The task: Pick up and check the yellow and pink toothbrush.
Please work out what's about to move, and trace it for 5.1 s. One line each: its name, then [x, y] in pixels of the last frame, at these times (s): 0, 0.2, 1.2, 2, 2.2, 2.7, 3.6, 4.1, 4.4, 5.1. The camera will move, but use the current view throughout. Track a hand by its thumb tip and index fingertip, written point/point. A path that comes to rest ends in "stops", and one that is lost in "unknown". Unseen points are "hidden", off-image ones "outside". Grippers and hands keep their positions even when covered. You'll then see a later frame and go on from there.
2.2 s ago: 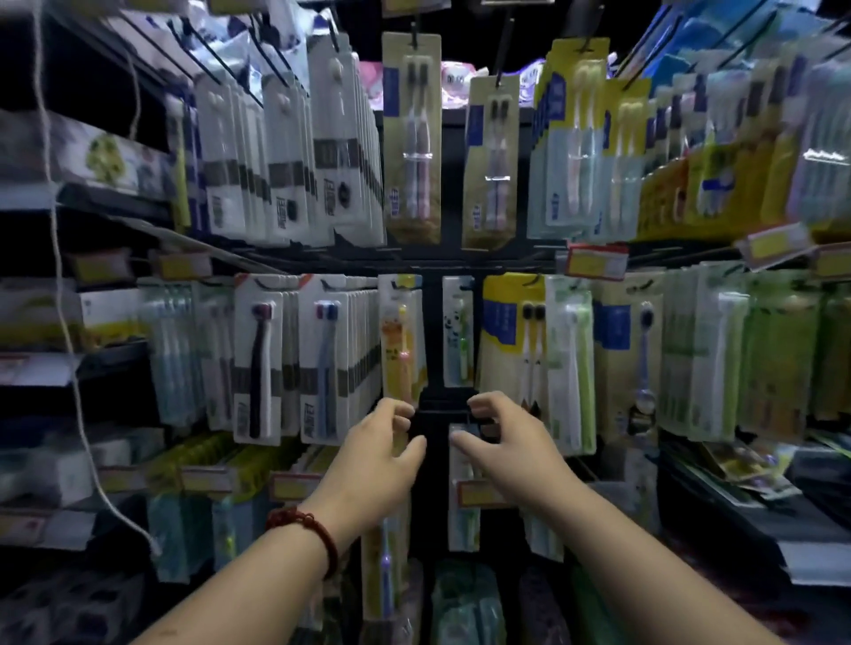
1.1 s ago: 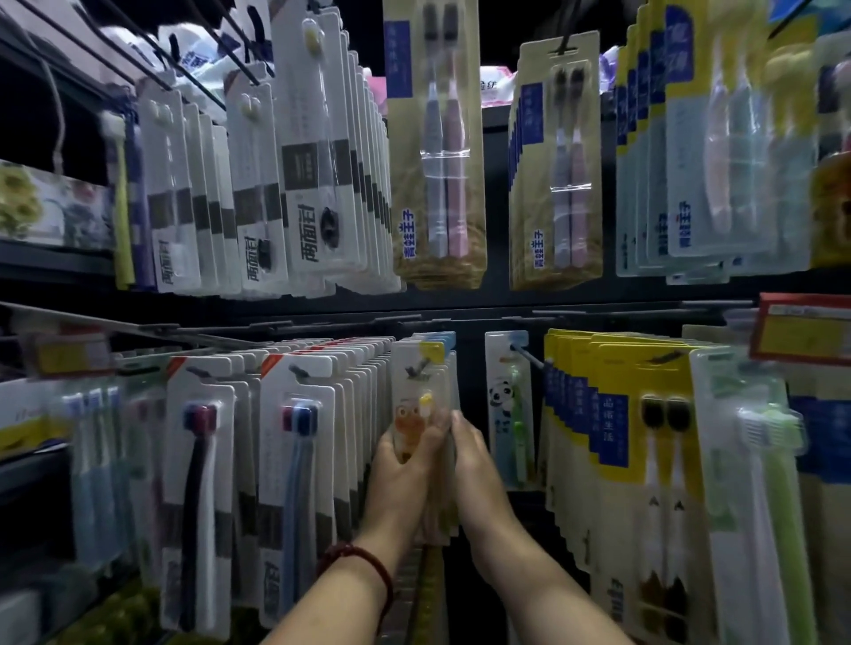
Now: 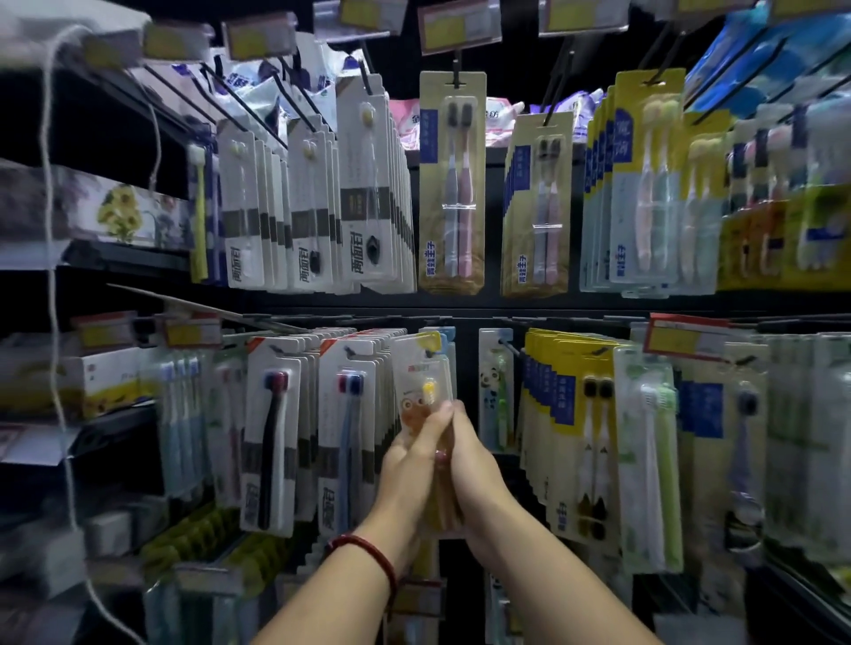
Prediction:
yellow and pink toothbrush in frog pack: [425, 432] [425, 439] [413, 458] outside outside outside outside outside outside outside
left hand: [459, 403]/[456, 419] [460, 403]/[456, 420] [442, 413]/[458, 433] outside outside outside outside outside outside outside
right hand: [453, 405]/[424, 435] [452, 404]/[422, 440] [436, 408]/[406, 450] outside outside outside outside outside outside outside

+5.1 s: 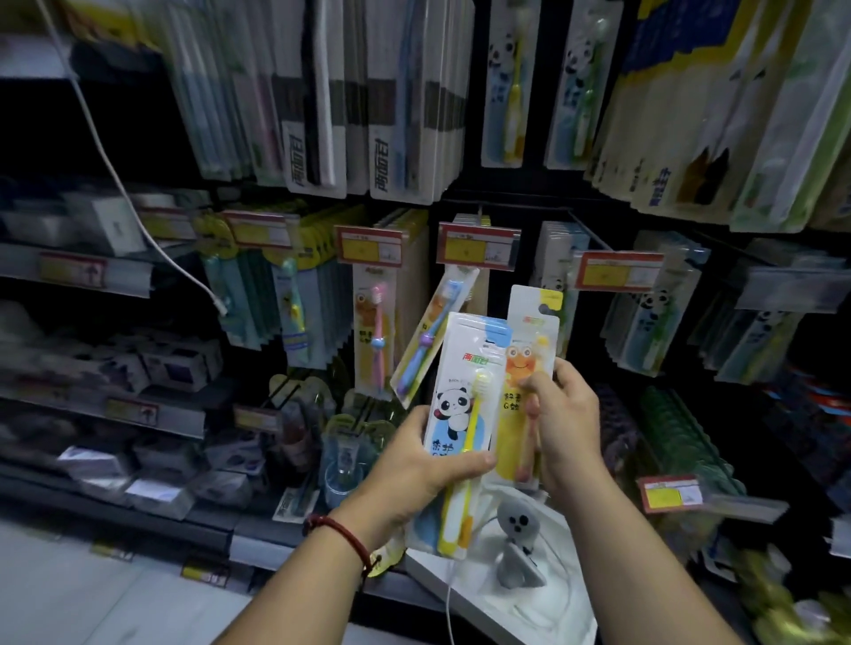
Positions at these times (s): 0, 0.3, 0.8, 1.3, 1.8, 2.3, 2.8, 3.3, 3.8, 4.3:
yellow and pink toothbrush in frog pack: [528, 386] [535, 389] [488, 385] [482, 372] [470, 347] [467, 338] [465, 333] [459, 329] stops
yellow toothbrush in panda pack: [460, 428] [464, 434] [423, 402] [418, 398] [409, 395] [406, 397] [405, 400] [409, 406] [457, 397] [548, 401]
left hand: [495, 467]/[465, 421] [494, 477]/[471, 426] [462, 422]/[430, 397] [453, 419]/[428, 393] [447, 414]/[422, 387] [444, 419]/[419, 390] [443, 422]/[416, 390] [454, 425]/[405, 394] [479, 428]/[421, 383] [560, 424]/[508, 386]
right hand: [522, 378]/[518, 363] [530, 383]/[527, 368] [486, 381]/[479, 357] [481, 370]/[476, 346] [472, 330]/[466, 312] [469, 326]/[470, 326] [465, 338]/[479, 336] [467, 359]/[466, 354] [456, 405]/[443, 395] [543, 401]/[528, 405]

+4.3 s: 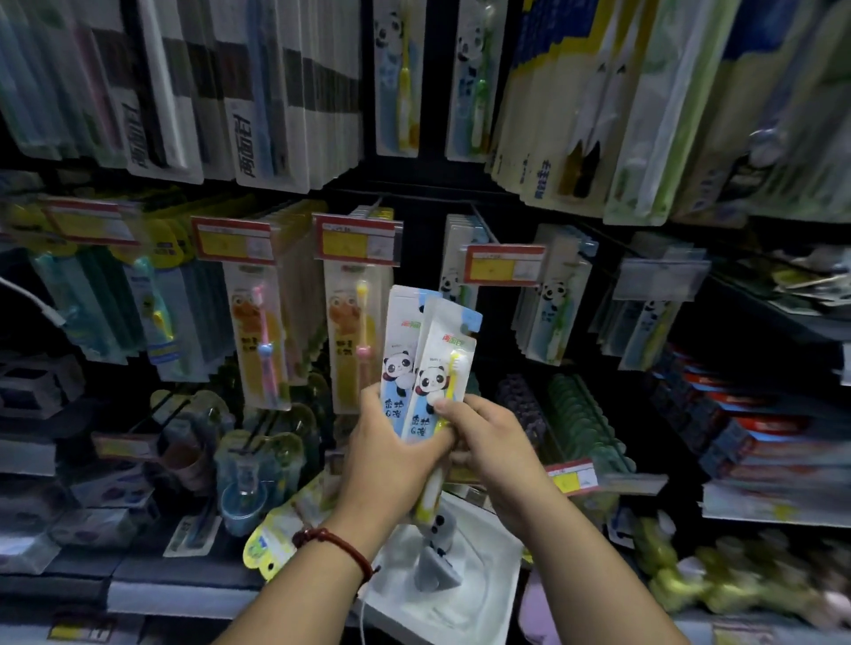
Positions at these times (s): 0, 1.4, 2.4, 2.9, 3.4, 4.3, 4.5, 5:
yellow toothbrush in panda pack: [437, 403] [469, 326] [467, 313] [465, 306] stops
green toothbrush in panda pack: hidden [428, 340] [454, 343] [530, 359] [593, 312] [641, 266] stops
blue toothbrush in panda pack: hidden hidden [421, 358] [477, 372] [521, 350] [541, 346] [572, 352] [659, 341]
blue toothbrush in panda pack: hidden hidden hidden hidden hidden hidden [529, 347] [569, 358]
left hand: [456, 424]/[404, 388] [455, 380]/[424, 363] [464, 393]/[430, 373] [479, 402]/[473, 377] [515, 377]/[503, 350] [538, 378]/[521, 354] [567, 392]/[543, 365] [562, 394]/[565, 368]
right hand: [438, 402]/[424, 408] [469, 314]/[467, 306] [452, 364]/[450, 373] [509, 381]/[508, 370] [581, 319]/[592, 309] [536, 402]/[541, 376] [554, 407]/[564, 380] [638, 379]/[647, 361]

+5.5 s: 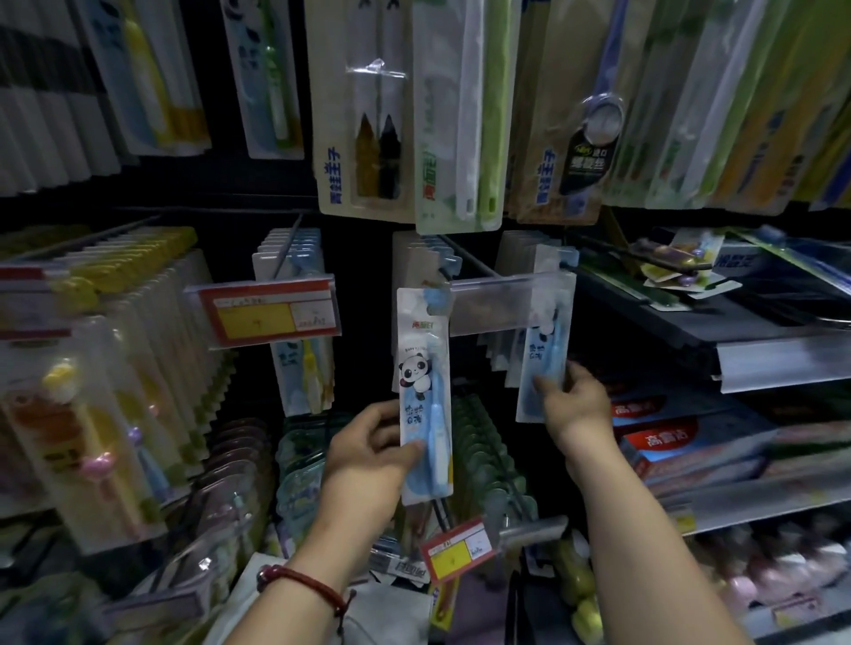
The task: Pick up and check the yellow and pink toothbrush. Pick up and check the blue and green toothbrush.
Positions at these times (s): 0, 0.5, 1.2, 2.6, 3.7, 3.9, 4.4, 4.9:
blue toothbrush in panda pack: [424, 395] [416, 410] [549, 361] [544, 333] stops
yellow toothbrush in panda pack: [149, 66] [149, 66] [149, 66] [149, 66] [153, 34] [156, 44] [102, 25] [34, 3]
left hand: [418, 442]/[416, 409] [417, 445]/[414, 427] [423, 450]/[424, 433] [198, 520]/[203, 381] outside outside/[158, 27] outside outside
right hand: [527, 372]/[546, 369] [410, 471]/[434, 411] [508, 411]/[562, 366] [295, 486]/[297, 314] outside/[160, 13] outside/[131, 11] outside outside

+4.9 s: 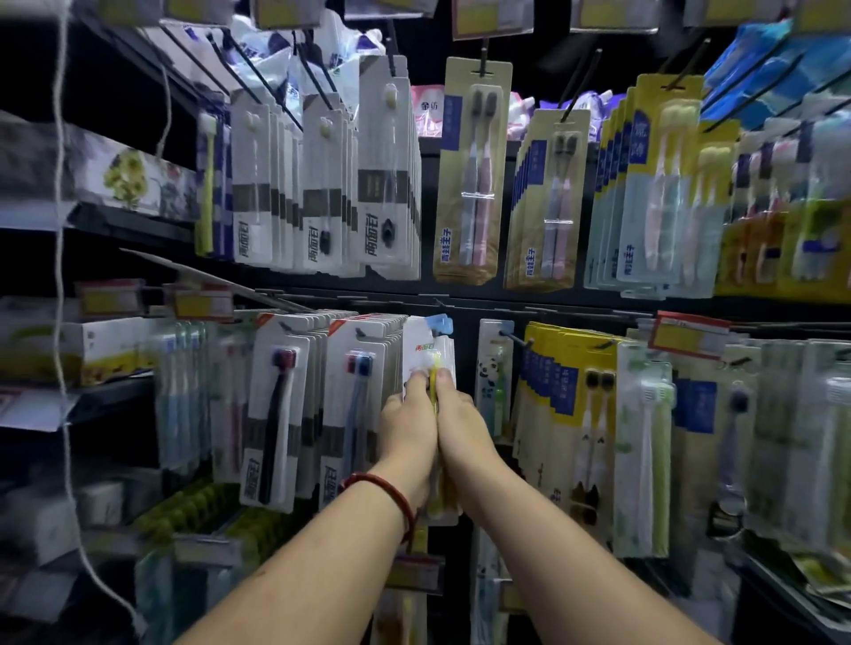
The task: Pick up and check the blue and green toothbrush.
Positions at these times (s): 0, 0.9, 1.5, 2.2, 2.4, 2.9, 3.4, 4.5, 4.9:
yellow toothbrush in panda pack: [429, 415] [438, 441] outside outside outside outside [609, 630] [596, 599] [603, 604]
left hand: [421, 371]/[432, 396] [434, 388]/[443, 413] outside outside outside outside outside/[533, 642] outside outside
right hand: [439, 367]/[432, 393] [459, 389]/[442, 410] outside outside outside outside [600, 611]/[608, 613] outside outside

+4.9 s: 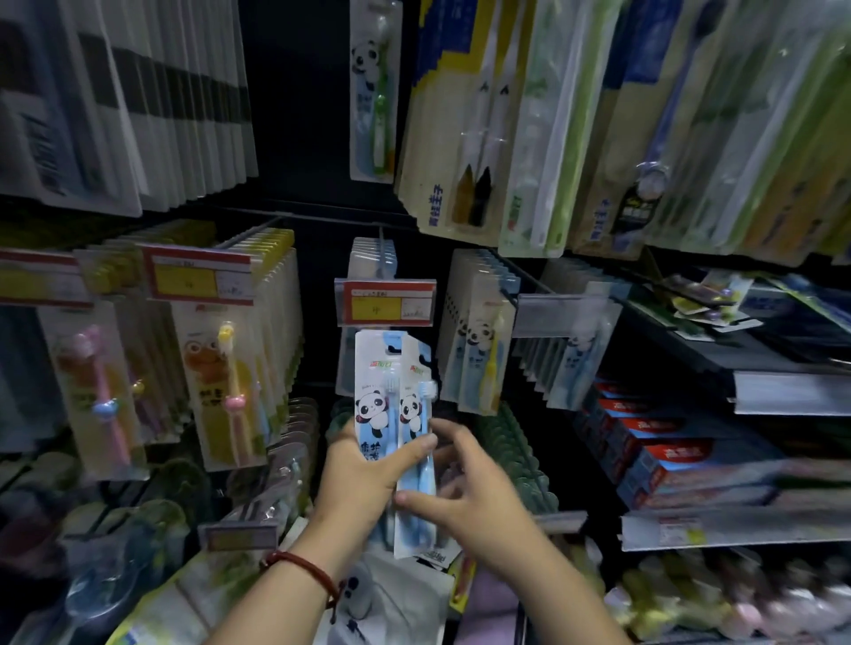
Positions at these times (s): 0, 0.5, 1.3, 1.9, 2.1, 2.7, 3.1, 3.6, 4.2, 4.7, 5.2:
blue toothbrush in panda pack: [416, 446] [458, 431] [596, 370] [588, 361] stops
blue toothbrush in panda pack: [378, 432] [419, 431] [461, 389] [445, 397] [438, 408] [368, 414] [364, 357] [369, 345] [370, 345] hidden hidden
orange toothbrush in panda pack: hidden hidden hidden hidden [403, 393] [328, 406] [308, 410] [321, 403] [339, 386] [372, 350] [363, 346]
left hand: [434, 446]/[410, 423] [432, 455]/[430, 427] [464, 405]/[460, 380] [447, 416]/[444, 391] [443, 424]/[435, 402] [371, 437]/[357, 412] [334, 430]/[322, 408] [318, 414]/[331, 395] [337, 402]/[346, 390] [333, 399]/[337, 386] [337, 458]/[331, 412]
right hand: [394, 493]/[424, 422] [437, 481]/[468, 405] [569, 404]/[614, 363] [546, 402]/[587, 372] [490, 417]/[490, 413] [370, 453]/[389, 402] [372, 404]/[391, 351] [370, 385]/[394, 353] [317, 463]/[343, 413] [336, 401]/[390, 367] [368, 434]/[408, 385]

